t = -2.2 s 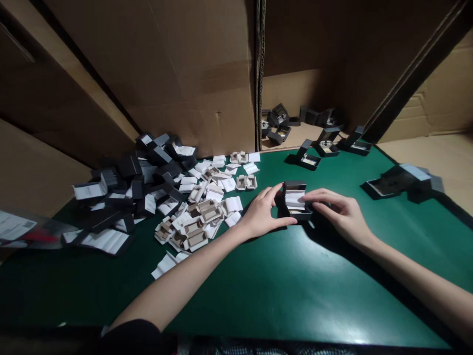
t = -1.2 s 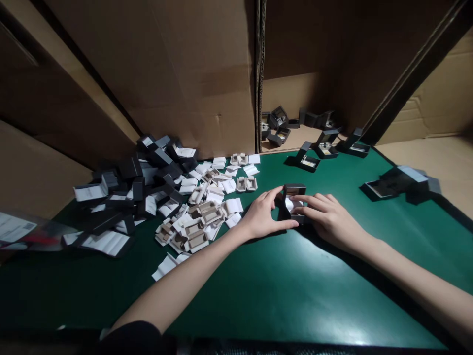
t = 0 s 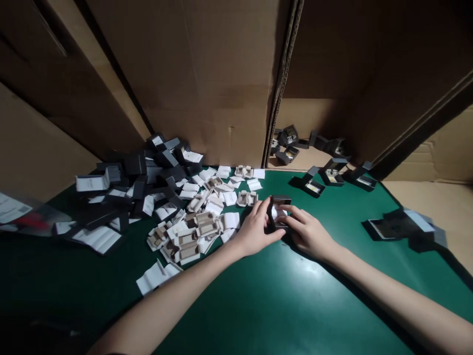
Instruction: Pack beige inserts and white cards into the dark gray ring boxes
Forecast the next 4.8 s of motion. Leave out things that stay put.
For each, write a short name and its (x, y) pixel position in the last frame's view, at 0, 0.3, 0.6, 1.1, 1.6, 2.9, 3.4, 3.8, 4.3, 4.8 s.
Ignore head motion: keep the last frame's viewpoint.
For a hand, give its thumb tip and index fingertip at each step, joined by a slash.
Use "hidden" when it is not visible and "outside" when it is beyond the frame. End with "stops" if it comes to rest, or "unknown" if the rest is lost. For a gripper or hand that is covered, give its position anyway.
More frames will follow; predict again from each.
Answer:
dark gray ring box: (279, 214) (280, 213) (282, 217) (286, 223) (288, 226) (282, 214) (282, 213) (286, 215) stops
beige insert: (247, 198) (247, 198) (247, 198) (247, 198) (253, 198) (302, 205) (301, 215) (293, 220) (287, 220) (286, 223)
white folded liner: (278, 213) (278, 213) (282, 217) (286, 224) (287, 228) (281, 216) (280, 215) hidden hidden hidden
left hand: (285, 231)/(272, 197) (285, 232)/(271, 196) (285, 235)/(273, 198) (292, 247)/(277, 206) (293, 252)/(281, 209) (281, 232)/(274, 196) (279, 231)/(273, 197) (281, 234)/(277, 198) (279, 233)/(280, 199) (279, 233)/(281, 199)
right hand: (295, 229)/(280, 225) (297, 229)/(279, 224) (303, 228)/(289, 227) (259, 187)/(248, 187) (261, 195)/(242, 200) (306, 214)/(306, 205) (306, 226)/(308, 217) (300, 230)/(296, 222) (298, 233)/(292, 227) (294, 237)/(286, 227)

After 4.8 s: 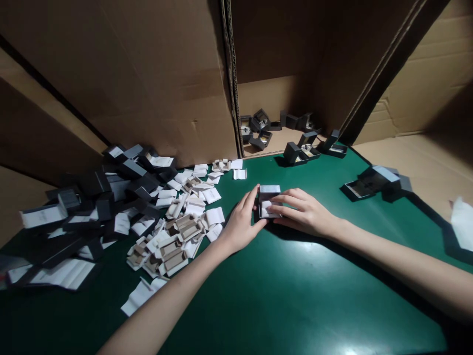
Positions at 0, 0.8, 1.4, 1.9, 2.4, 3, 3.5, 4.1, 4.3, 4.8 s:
left hand: (264, 220)/(260, 185) (265, 217)/(266, 208) (264, 216)/(269, 213) (262, 215)/(266, 216) (268, 215)/(271, 218) (265, 211)/(271, 205) (266, 210)/(271, 205) (264, 211)/(265, 215) (264, 211)/(265, 215) (264, 216)/(267, 214)
right hand: (278, 220)/(269, 212) (278, 214)/(273, 211) (277, 211)/(278, 215) (275, 212)/(278, 216) (274, 212)/(277, 214) (279, 206)/(276, 203) (275, 214)/(275, 210) (276, 211)/(277, 215) (276, 213)/(279, 216) (278, 205)/(275, 201)

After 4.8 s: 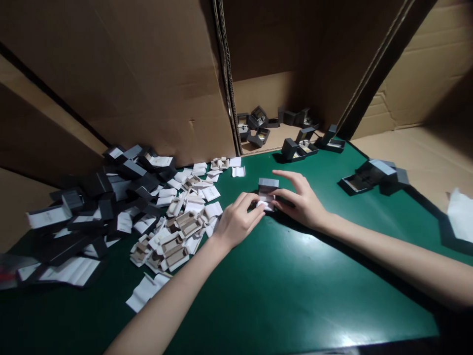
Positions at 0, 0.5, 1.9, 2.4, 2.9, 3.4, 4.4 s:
left hand: (262, 212)/(265, 210) (261, 209)/(265, 211) (266, 212)/(272, 206) stops
right hand: (275, 201)/(273, 197) (271, 198)/(271, 195) (271, 198)/(270, 196) (282, 199)/(269, 202) (282, 198)/(271, 201) (286, 199)/(269, 201) (281, 202)/(271, 204)

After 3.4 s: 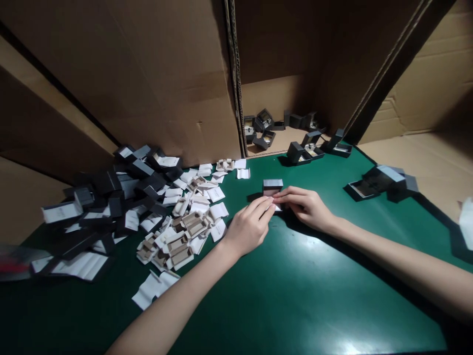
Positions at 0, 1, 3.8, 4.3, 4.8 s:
dark gray ring box: (298, 154) (298, 154) (288, 152) stops
right hand: (292, 202)/(274, 204) (286, 205)/(275, 206) (294, 161)/(289, 162) (293, 162)/(289, 164) (301, 161)/(296, 161)

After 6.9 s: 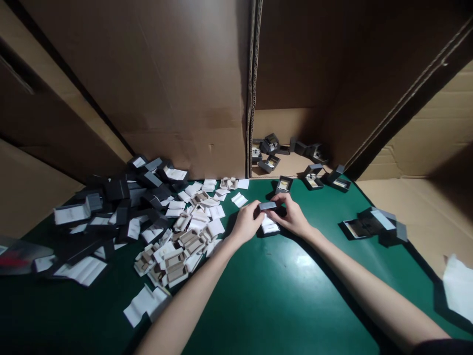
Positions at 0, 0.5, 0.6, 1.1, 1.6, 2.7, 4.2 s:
left hand: (262, 213)/(263, 214) (241, 204)/(246, 196) (228, 197)/(232, 189) (227, 189)/(232, 186) (260, 209)/(264, 201) (257, 203)/(260, 199) (260, 207)/(266, 210)
right hand: (270, 212)/(273, 203) (271, 212)/(271, 209) (272, 213)/(271, 209) (270, 208)/(272, 203) (271, 204)/(272, 207) (272, 202)/(273, 211) (268, 208)/(271, 210)

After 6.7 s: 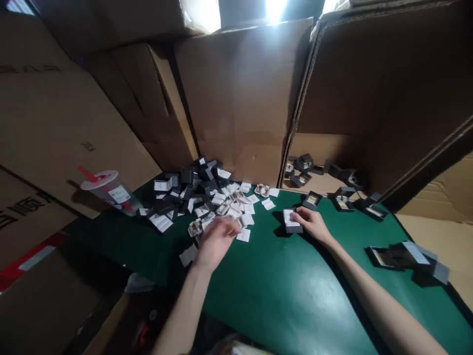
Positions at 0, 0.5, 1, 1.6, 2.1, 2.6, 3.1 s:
dark gray ring box: (292, 222) (290, 222) (289, 223) (282, 228) (200, 175) (187, 159) (198, 157)
white card: (290, 216) (289, 218) (288, 218) (281, 233) (204, 180) (188, 156) hidden
left hand: (231, 221)/(238, 218) (296, 239)/(290, 204) (295, 239)/(287, 204) (278, 221)/(283, 220) (198, 173)/(199, 167) (190, 159)/(181, 153) (205, 164)/(203, 151)
right hand: (293, 215)/(294, 217) (291, 215)/(292, 215) (289, 215)/(289, 211) (287, 223)/(288, 217) (289, 215)/(285, 216) stops

